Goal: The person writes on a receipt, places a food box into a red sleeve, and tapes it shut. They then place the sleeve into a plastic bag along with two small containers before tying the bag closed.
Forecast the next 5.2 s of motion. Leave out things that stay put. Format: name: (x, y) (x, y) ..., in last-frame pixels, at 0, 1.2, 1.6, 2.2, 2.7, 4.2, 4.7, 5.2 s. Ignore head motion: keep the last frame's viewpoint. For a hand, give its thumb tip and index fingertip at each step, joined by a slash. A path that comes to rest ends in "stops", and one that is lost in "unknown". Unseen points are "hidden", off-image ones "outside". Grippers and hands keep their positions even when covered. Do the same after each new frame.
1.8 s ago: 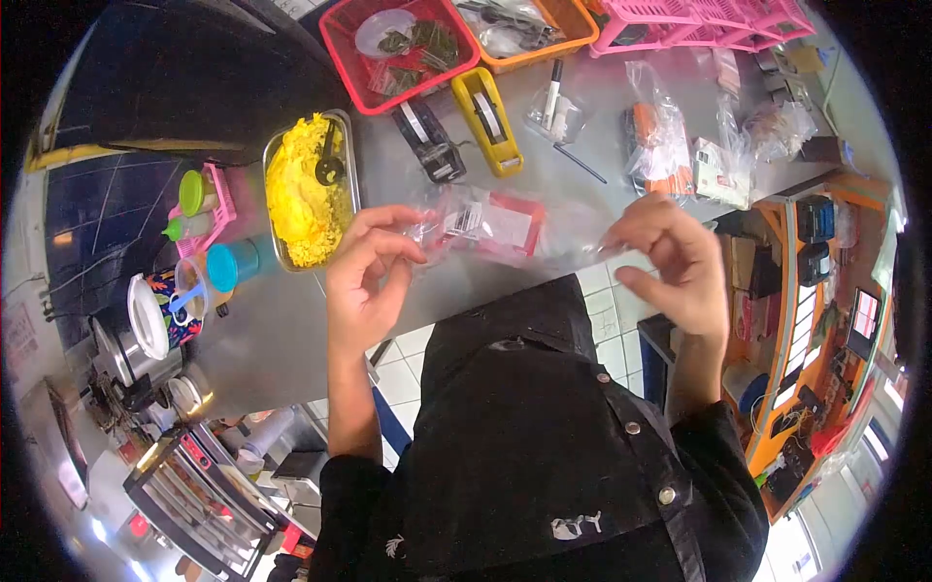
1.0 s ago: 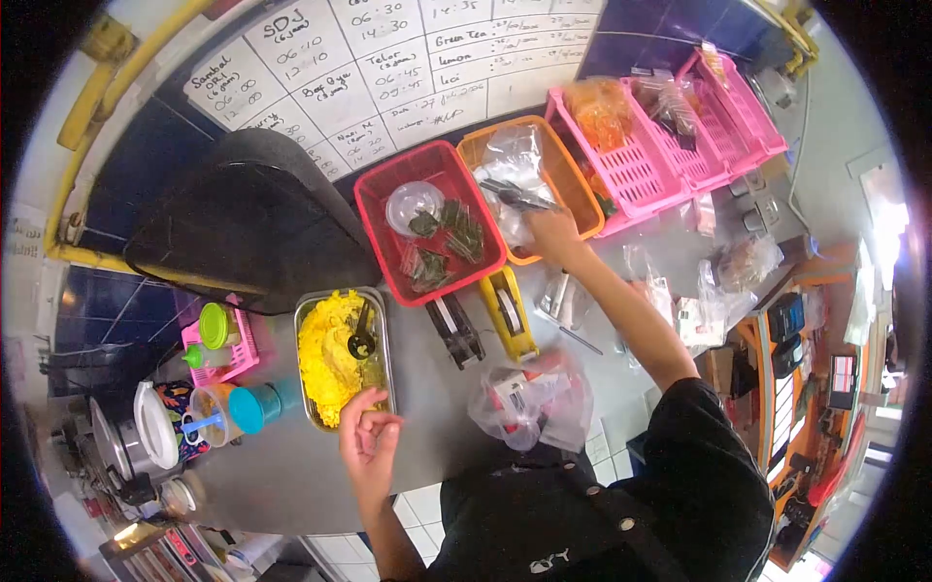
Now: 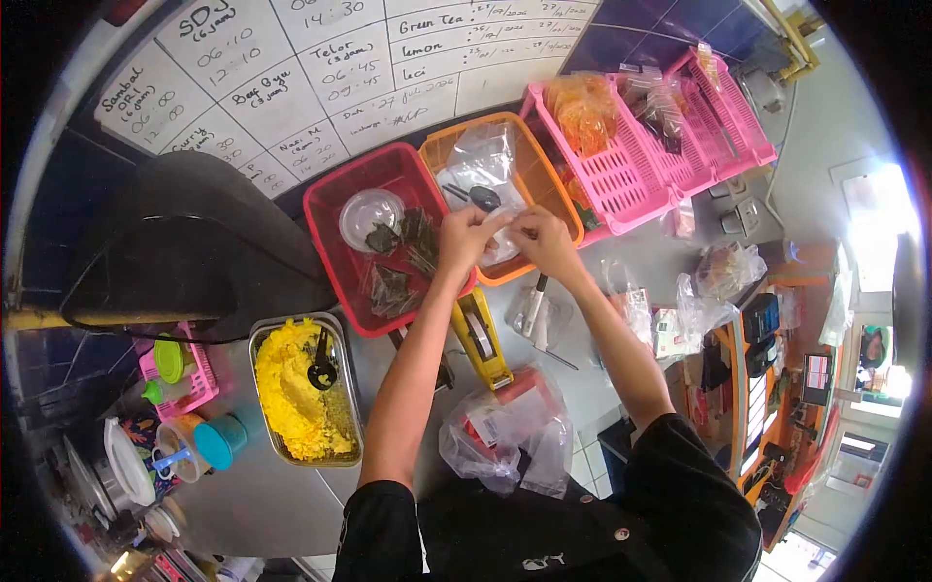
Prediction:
clear plastic bag with red food box: (507, 432) (507, 432) (507, 432) (507, 432) (507, 432) (489, 458) (518, 471) (507, 442)
small clear plastic sleeve: (501, 226) (549, 218) (548, 218) (569, 360) (557, 440) hidden hidden hidden
plastic pack of black spoons: (478, 196) (529, 200) (516, 204) (535, 220) (519, 227) stops
left hand: (505, 219)/(495, 227) (533, 217)/(511, 166) (520, 219)/(522, 220) (525, 202)/(527, 181) (476, 475)/(457, 433) (449, 510)/(454, 523) (526, 492)/(532, 467) (529, 436)/(512, 408)
right hand: (512, 232)/(515, 225) (572, 216)/(575, 203) (572, 218)/(580, 211) (599, 372)/(609, 371) (590, 444)/(582, 436) (526, 462)/(513, 453) (545, 513)/(548, 484) (528, 529)/(526, 498)

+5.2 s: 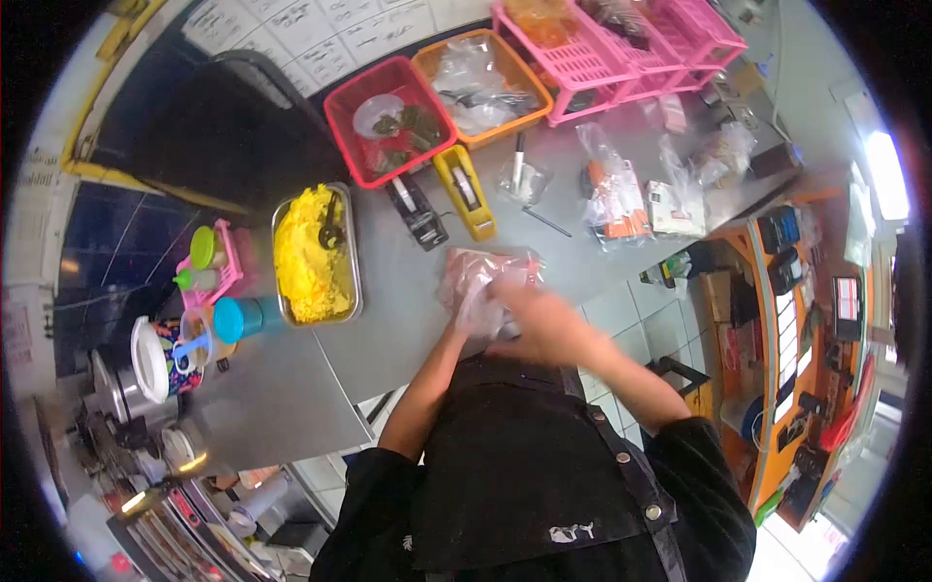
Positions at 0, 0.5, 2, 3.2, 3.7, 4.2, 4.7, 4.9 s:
clear plastic bag with red food box: (488, 279) (486, 285) (504, 305) (475, 300) (474, 300) (474, 306) (474, 296) (477, 296)
white twist tie strip: hidden hidden hidden hidden (516, 180) (474, 284) (478, 291) (475, 295)
left hand: (512, 276)/(492, 243) (518, 302)/(509, 271) (504, 340)/(484, 300) (470, 315)/(470, 307) (470, 314)/(470, 307) (475, 322)/(472, 313) (466, 317)/(467, 299) (466, 310)/(471, 290)
right hand: (496, 349)/(488, 298) (471, 279)/(485, 244) (506, 322)/(490, 301) (533, 182)/(539, 178) (525, 164)/(526, 168) (491, 265)/(486, 265) (488, 303)/(484, 297) (487, 300)/(481, 291)

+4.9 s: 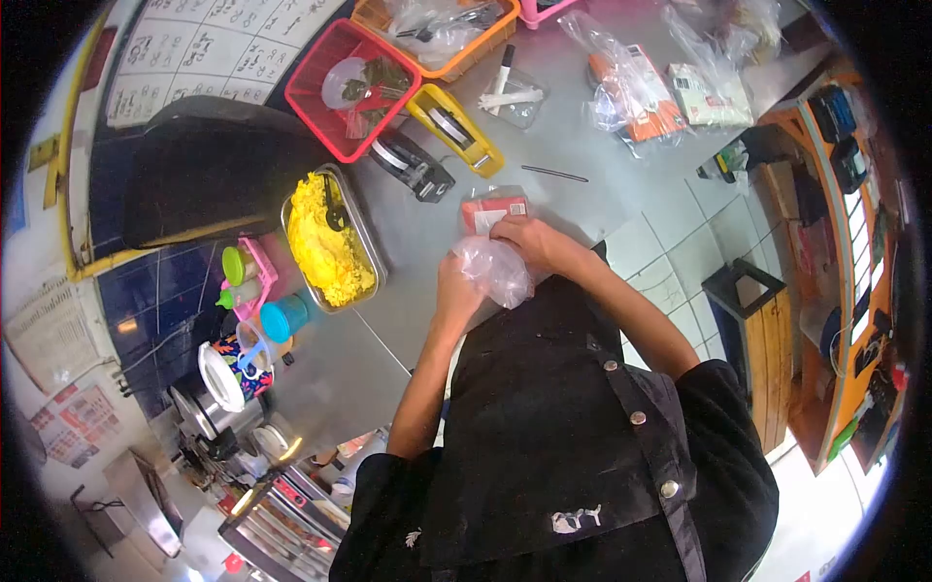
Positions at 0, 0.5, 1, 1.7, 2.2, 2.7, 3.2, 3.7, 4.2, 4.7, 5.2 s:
long clear plastic bag: hidden hidden hidden hidden hidden hidden hidden outside (400, 13) outside outside
left hand: (482, 262)/(482, 240) (484, 249)/(479, 239) (481, 248)/(478, 240) (483, 249)/(475, 240) (488, 262)/(482, 244) (498, 260)/(489, 252) (513, 261)/(495, 247) (482, 296)/(414, 289) (435, 392)/(423, 394) (389, 33)/(352, 25) outside
right hand: (503, 247)/(495, 238) (501, 267)/(492, 259) (496, 255)/(502, 251) (497, 254)/(503, 248) (495, 248)/(494, 239) (494, 240)/(488, 231) (509, 249)/(510, 243) (417, 10)/outside outside outside unknown

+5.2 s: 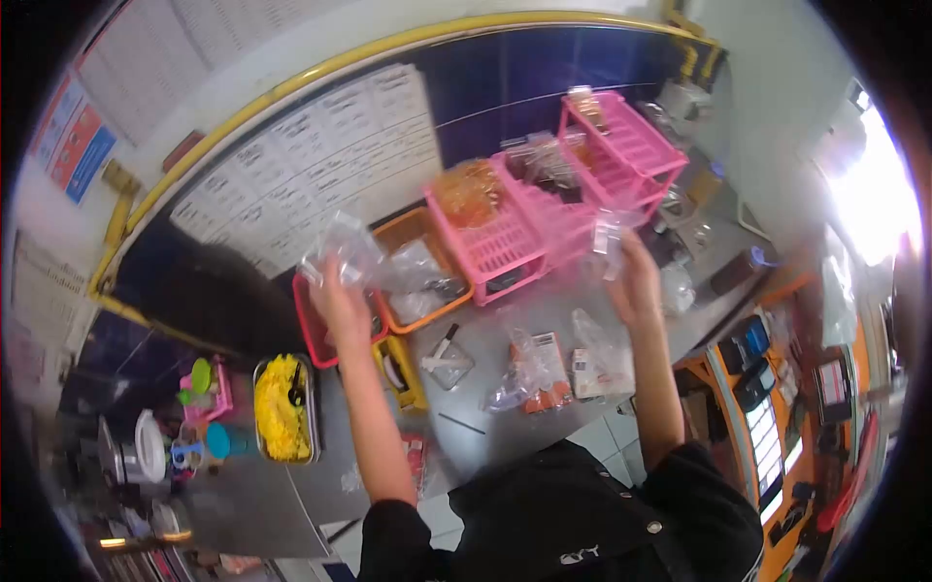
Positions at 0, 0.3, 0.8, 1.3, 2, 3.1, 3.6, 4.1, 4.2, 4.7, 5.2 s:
long clear plastic bag: (344, 250) (309, 276) (285, 349) (409, 350) (405, 401) (467, 479) (459, 471) (465, 454) (475, 466) (440, 426) (452, 453)
clear plastic bag: (609, 243) (639, 212) hidden hidden hidden hidden hidden hidden hidden hidden hidden
left hand: (331, 257)/(327, 243) (276, 283)/(287, 244) (269, 359)/(269, 326) (386, 371)/(394, 356) (350, 443)/(356, 436) (463, 479)/(459, 477) (456, 467)/(449, 470) (458, 459)/(451, 459) (465, 462)/(460, 466) (457, 487)/(408, 471) (438, 443)/(428, 447)
right hand: (625, 238)/(612, 227) (638, 219)/(637, 208) (376, 319)/(369, 314) (422, 328)/(400, 338) (475, 352)/(466, 345) (474, 478)/(471, 465) (466, 467)/(473, 461) (482, 455)/(480, 451) (476, 454)/(475, 449) (456, 419)/(472, 418) (460, 446)/(470, 441)

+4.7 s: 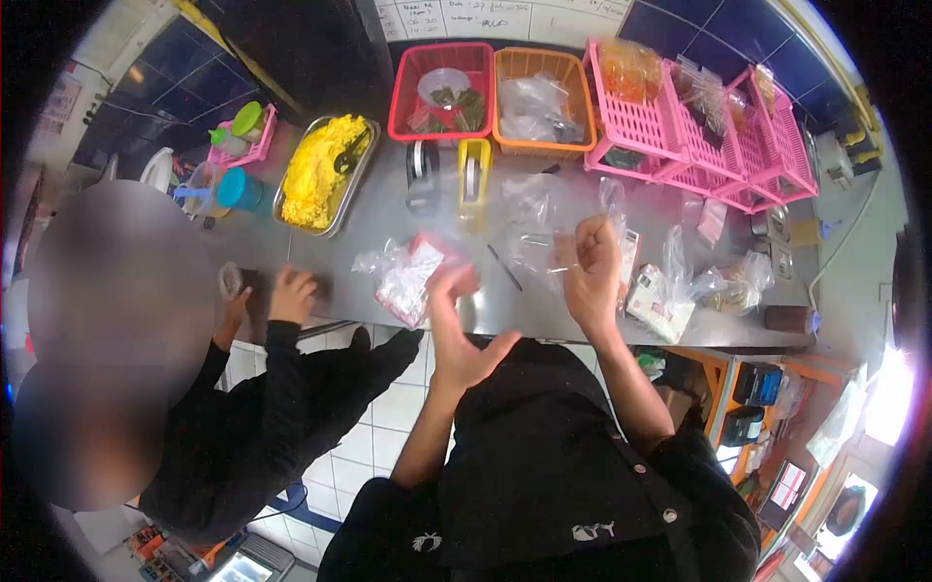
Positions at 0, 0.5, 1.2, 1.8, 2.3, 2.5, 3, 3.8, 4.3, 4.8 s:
long clear plastic bag: (539, 230) (533, 267) (556, 283) (539, 278) (540, 276) (522, 259) (563, 275) (599, 237) (604, 222) (589, 237)
left hand: (512, 313)/(470, 263) (524, 248)/(515, 245) (474, 266)/(465, 272) (535, 264)/(539, 248) (531, 220)/(535, 223) (520, 207)/(520, 209) (549, 272)/(553, 250) (576, 251)/(575, 227) (591, 268)/(584, 277) (607, 251)/(576, 264)
right hand: (558, 233)/(577, 241) (540, 267)/(555, 267) (579, 273)/(582, 290) (560, 268)/(580, 270) (580, 252)/(594, 236) (533, 289)/(540, 261) (573, 263)/(561, 252) (643, 162)/(639, 199) (635, 209)/(637, 192) (588, 175)/(593, 214)

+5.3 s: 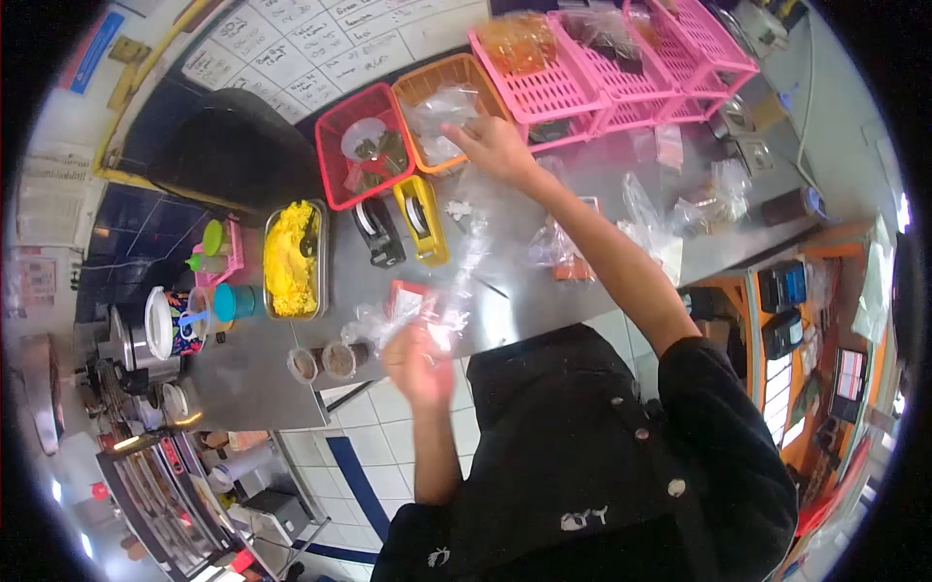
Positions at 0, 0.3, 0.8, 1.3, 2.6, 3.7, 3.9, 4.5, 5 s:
long clear plastic bag: (466, 262) (516, 332) hidden hidden hidden hidden hidden hidden hidden
small clear plastic bag: hidden hidden (442, 93) (446, 103) (446, 414) (383, 480) (376, 473) (378, 469) (331, 457)
left hand: (421, 324)/(429, 344) (400, 287)/(405, 303) (465, 121)/(465, 109) (452, 88)/(451, 83) (438, 405)/(432, 410) (389, 467)/(380, 468) (387, 473)/(380, 479) (357, 465)/(348, 459) (326, 464)/(324, 460)
right hand: (464, 112)/(479, 134) (573, 336)/(584, 327) (651, 367)/(653, 359) (623, 350)/(624, 348) (445, 404)/(452, 399) (389, 481)/(391, 486) (385, 465)/(385, 459) (407, 447)/(406, 435) (340, 382)/(319, 352)

